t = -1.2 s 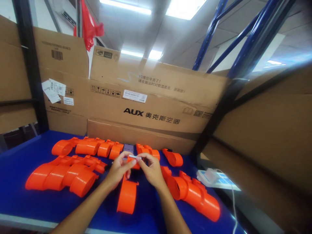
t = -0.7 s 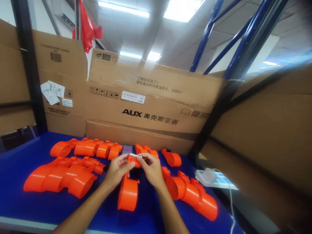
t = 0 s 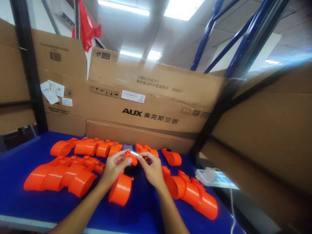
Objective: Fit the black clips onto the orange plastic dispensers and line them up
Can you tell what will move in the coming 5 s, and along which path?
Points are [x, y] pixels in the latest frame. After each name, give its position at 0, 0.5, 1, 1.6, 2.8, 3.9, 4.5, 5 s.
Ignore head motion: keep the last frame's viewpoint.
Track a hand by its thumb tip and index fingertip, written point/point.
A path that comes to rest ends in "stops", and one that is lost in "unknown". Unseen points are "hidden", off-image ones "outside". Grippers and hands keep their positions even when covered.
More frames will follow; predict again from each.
orange plastic dispenser: [123, 182] [111, 168] [114, 170] [122, 166] [163, 156] stops
orange plastic dispenser with black clip: [173, 158] [173, 158] [173, 158] [173, 158] hidden [174, 146] [133, 155] [127, 170]
left hand: [130, 158]/[130, 149] [112, 145]/[114, 140] [117, 147]/[119, 142] [118, 147]/[117, 143] [123, 150]/[122, 148] [124, 152]/[125, 150] [122, 150]/[128, 149] [126, 153]/[127, 154]
right hand: [139, 155]/[138, 156] [142, 154]/[141, 155] [132, 162]/[130, 163] [137, 161]/[134, 152] [162, 150]/[167, 149] [173, 141]/[179, 141] [131, 154]/[135, 148] [137, 153]/[137, 159]

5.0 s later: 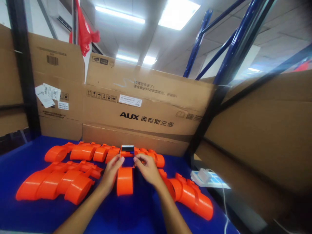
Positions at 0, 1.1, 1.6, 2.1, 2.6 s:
orange plastic dispenser with black clip: [125, 174] [128, 182] [123, 186] [115, 178] [122, 183]
right hand: [135, 156]/[135, 162] [137, 164]/[140, 173] [137, 165]/[135, 158] [142, 166]/[140, 164] [137, 166]/[138, 156]

